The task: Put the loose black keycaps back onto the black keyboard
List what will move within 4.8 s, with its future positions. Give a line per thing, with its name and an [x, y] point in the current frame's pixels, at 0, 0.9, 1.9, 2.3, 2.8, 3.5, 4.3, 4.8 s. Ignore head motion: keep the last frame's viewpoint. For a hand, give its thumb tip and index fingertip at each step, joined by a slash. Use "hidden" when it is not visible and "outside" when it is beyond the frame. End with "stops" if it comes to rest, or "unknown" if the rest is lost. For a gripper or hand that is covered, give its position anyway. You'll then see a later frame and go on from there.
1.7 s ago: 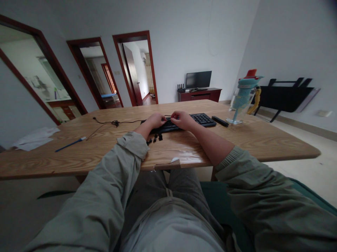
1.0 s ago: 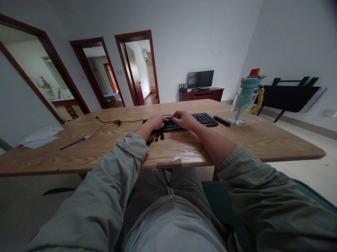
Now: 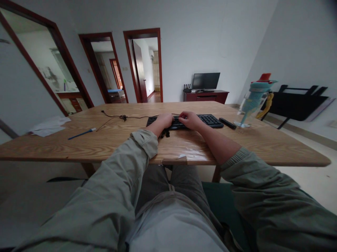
left hand: [171, 123]/[173, 123] [172, 124]/[173, 125] [176, 120]/[178, 117] [177, 120]/[180, 116] [172, 123]/[173, 123] [172, 123]/[172, 123] [173, 124]/[174, 124] [176, 114]/[176, 114]
right hand: [179, 120]/[179, 120] [174, 126]/[172, 124] [180, 117]/[177, 117] [178, 117]/[179, 116] [180, 120]/[178, 119] [178, 127]/[176, 129] [178, 126]/[176, 128] [177, 117]/[177, 115]

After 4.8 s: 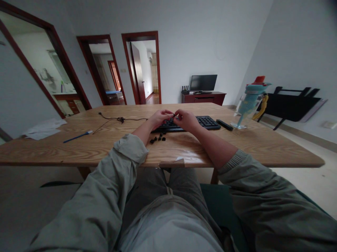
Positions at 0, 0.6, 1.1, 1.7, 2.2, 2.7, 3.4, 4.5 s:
black keycap: [174, 115] [173, 120] [171, 123] hidden hidden hidden hidden hidden
black keycap: [164, 139] [164, 139] [164, 139] [164, 139] [164, 139] [164, 139] [163, 135] [173, 117]
left hand: [174, 116]/[173, 115] [171, 120]/[171, 119] [169, 126]/[171, 125] [168, 127]/[170, 128] [164, 124]/[169, 122] unknown
right hand: [174, 119]/[175, 117] [175, 125]/[175, 125] [176, 127]/[177, 131] [176, 127]/[177, 131] [177, 125]/[176, 127] [173, 129]/[169, 129] [168, 134]/[165, 133] [175, 118]/[175, 117]

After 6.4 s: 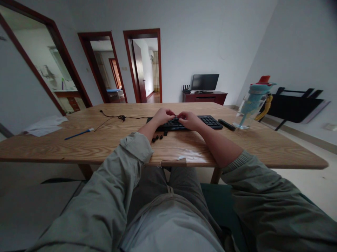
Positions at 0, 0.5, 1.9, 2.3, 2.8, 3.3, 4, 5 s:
left hand: [175, 117]/[175, 116] [174, 121]/[175, 121] [173, 122]/[174, 121] [173, 122]/[174, 121] [171, 124]/[175, 123] [177, 124]/[177, 123] [169, 123]/[174, 122] [140, 122]/[144, 121]
right hand: [179, 120]/[178, 119] [180, 120]/[179, 121] [180, 120]/[178, 120] [180, 121]/[178, 120] [180, 121]/[178, 121] [181, 122]/[179, 122] [181, 120]/[179, 121] [219, 122]/[219, 119]

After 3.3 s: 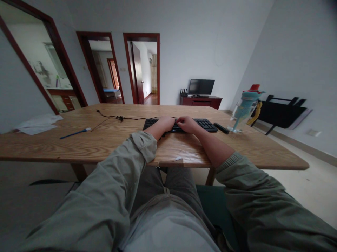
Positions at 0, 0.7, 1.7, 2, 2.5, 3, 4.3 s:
black keycap: hidden hidden [151, 141] [151, 141] [151, 141] [151, 141] [140, 127]
left hand: [175, 126]/[175, 124] [166, 125]/[172, 124] [138, 123]/[142, 122] [134, 128]/[139, 129] [131, 129]/[131, 130] [151, 138]/[156, 134] [147, 130]/[142, 129]
right hand: [179, 124]/[176, 124] [178, 122]/[176, 123] [214, 125]/[214, 122] [215, 126]/[213, 124] [204, 119]/[204, 117] [209, 120]/[208, 118] [171, 131]/[166, 129]

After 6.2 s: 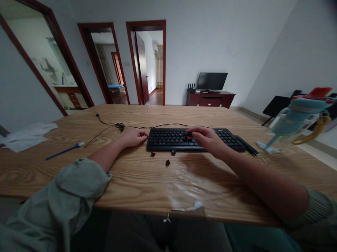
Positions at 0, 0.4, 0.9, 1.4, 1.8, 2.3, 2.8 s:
black keycap: [189, 135] [189, 132] [182, 137] [181, 137] hidden hidden hidden
left hand: [147, 138]/[148, 140] [144, 140]/[145, 141] [182, 141]/[184, 137] [177, 140]/[178, 140] [155, 130]/[156, 129] [144, 130]/[146, 129] [161, 131]/[162, 129]
right hand: [191, 135]/[185, 134] [191, 133]/[187, 130] [183, 138]/[184, 137] [184, 138]/[183, 137] [194, 138]/[192, 138] [188, 139]/[186, 137] [189, 140]/[186, 139]

